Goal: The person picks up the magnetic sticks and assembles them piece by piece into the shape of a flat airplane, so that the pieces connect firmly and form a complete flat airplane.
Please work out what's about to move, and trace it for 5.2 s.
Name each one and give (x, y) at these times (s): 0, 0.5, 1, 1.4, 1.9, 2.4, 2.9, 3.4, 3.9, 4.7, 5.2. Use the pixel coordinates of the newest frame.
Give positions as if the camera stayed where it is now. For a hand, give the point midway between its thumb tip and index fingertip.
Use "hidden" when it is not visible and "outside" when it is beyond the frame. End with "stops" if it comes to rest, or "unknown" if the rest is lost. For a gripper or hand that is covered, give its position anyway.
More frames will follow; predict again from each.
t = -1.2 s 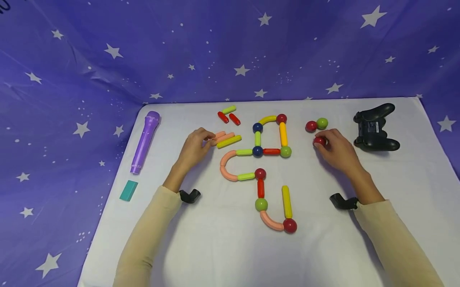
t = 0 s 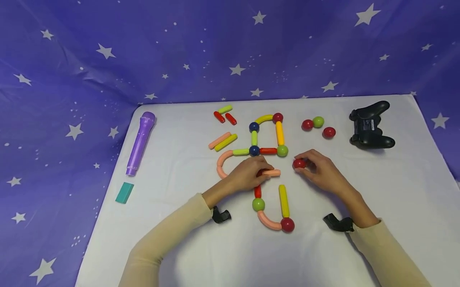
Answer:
red magnetic ball: (299, 164) (286, 172) (285, 172) (286, 174) (285, 175) stops
left hand: (271, 175) (271, 175) (271, 175) (270, 176) (270, 176) (240, 157) (230, 155) (250, 177) (252, 178) (245, 179) (244, 181)
right hand: (296, 166) (282, 173) (282, 180) (284, 180) (285, 180) (290, 166) (283, 149) (282, 148) (281, 148) (290, 175) (289, 180)

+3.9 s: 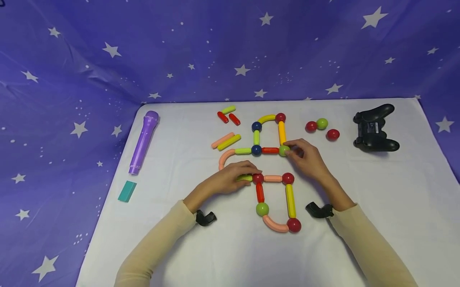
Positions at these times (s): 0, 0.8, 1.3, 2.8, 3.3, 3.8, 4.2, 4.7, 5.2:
long yellow magnetic stick: (229, 143) (229, 143) (229, 143) (251, 144) (243, 142) (268, 144) (302, 164) (306, 163) (308, 161)
red magnetic ball: (333, 135) (333, 135) (333, 135) (333, 135) (333, 135) (333, 135) (333, 135) (333, 137) (329, 166)
left hand: (255, 179) (249, 180) (247, 181) (244, 145) (237, 145) (263, 144) (297, 160) (301, 160) (301, 158)
right hand: (285, 149) (294, 176) (292, 182) (298, 180) (299, 179) (307, 177) (323, 163) (329, 138) (324, 163)

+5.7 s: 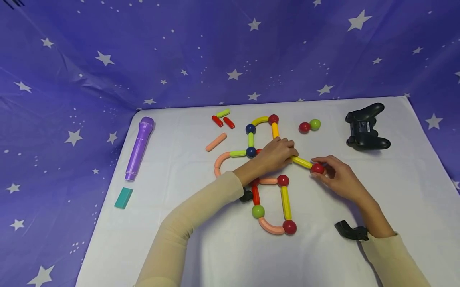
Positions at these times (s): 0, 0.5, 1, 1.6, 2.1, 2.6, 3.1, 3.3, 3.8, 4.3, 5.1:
magnetic stick airplane assembly: (254, 180) (254, 180) (254, 180) (254, 180) (254, 180) (254, 180) (254, 180) (254, 180) (253, 181) (248, 182) (238, 186)
red magnetic ball: (318, 169) (318, 167) (319, 164) (320, 161) (321, 160) (320, 162) (320, 163) (319, 163) (320, 164) (315, 166) (305, 169)
long pink magnetic stick: (216, 142) (217, 140) (217, 138) (299, 163) (305, 172) (304, 172) (302, 172) (302, 173) (285, 178) stops
left hand: (295, 159) (233, 132) (216, 142) (293, 169) (300, 176) (300, 176) (299, 176) (292, 171) (232, 150) (222, 166) (212, 171)
right hand: (313, 170) (313, 169) (317, 163) (319, 156) (320, 154) (320, 157) (319, 160) (318, 161) (312, 164) (307, 166) (297, 170)

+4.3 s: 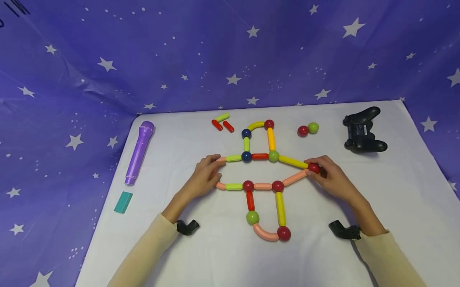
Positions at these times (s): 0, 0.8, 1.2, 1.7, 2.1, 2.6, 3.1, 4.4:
magnetic stick airplane assembly: (248, 185) (238, 189) stops
red magnetic ball: (313, 168) (304, 170) stops
short red magnetic stick: (229, 127) (229, 127) (229, 127) (229, 127) (229, 127) (229, 127) (227, 127) (241, 113)
left hand: (222, 169) (212, 174) (209, 161) (192, 153) (191, 152) (191, 153) (191, 153) (219, 165)
right hand: (306, 169) (296, 172) (296, 173) (293, 173) (291, 155) (231, 130) (224, 133) (239, 120)

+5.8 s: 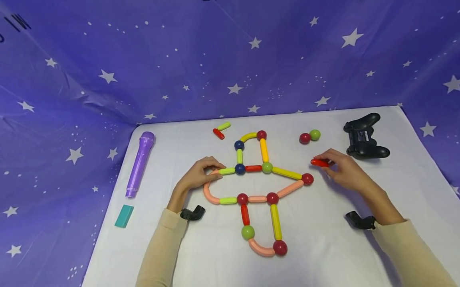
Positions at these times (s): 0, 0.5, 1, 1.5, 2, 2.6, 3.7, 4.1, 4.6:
green magnetic ball: (315, 135) (315, 135) (315, 135) (314, 134) (325, 148) (325, 159) (328, 160) stops
short red magnetic stick: (218, 134) (218, 134) (218, 134) (218, 134) (218, 134) (218, 134) (221, 137) (234, 137) (328, 191)
left hand: (222, 174) (222, 174) (222, 174) (222, 174) (222, 173) (222, 173) (220, 138) (237, 140) (326, 190)
right hand: (319, 165) (319, 171) (316, 173) (314, 138) (321, 147) (322, 158) (328, 158) stops

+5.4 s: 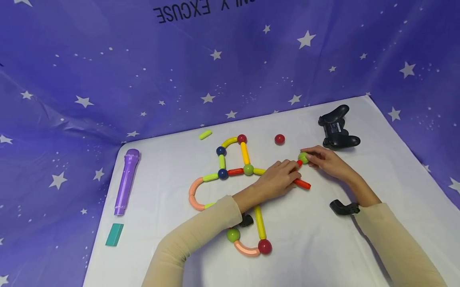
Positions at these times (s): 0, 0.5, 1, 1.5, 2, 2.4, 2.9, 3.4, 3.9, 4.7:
short lime green magnetic stick: (206, 135) (206, 135) (207, 136) (209, 137) (258, 148) (275, 158) (288, 165) (311, 167) stops
left hand: (298, 182) (294, 180) (211, 128) (210, 136) (257, 147) (277, 160) (290, 168) (314, 169) (315, 172) (267, 182)
right hand: (305, 154) (303, 150) (306, 154) (307, 154) (307, 155) (307, 154) (321, 163) (313, 193) (310, 191) (299, 149)

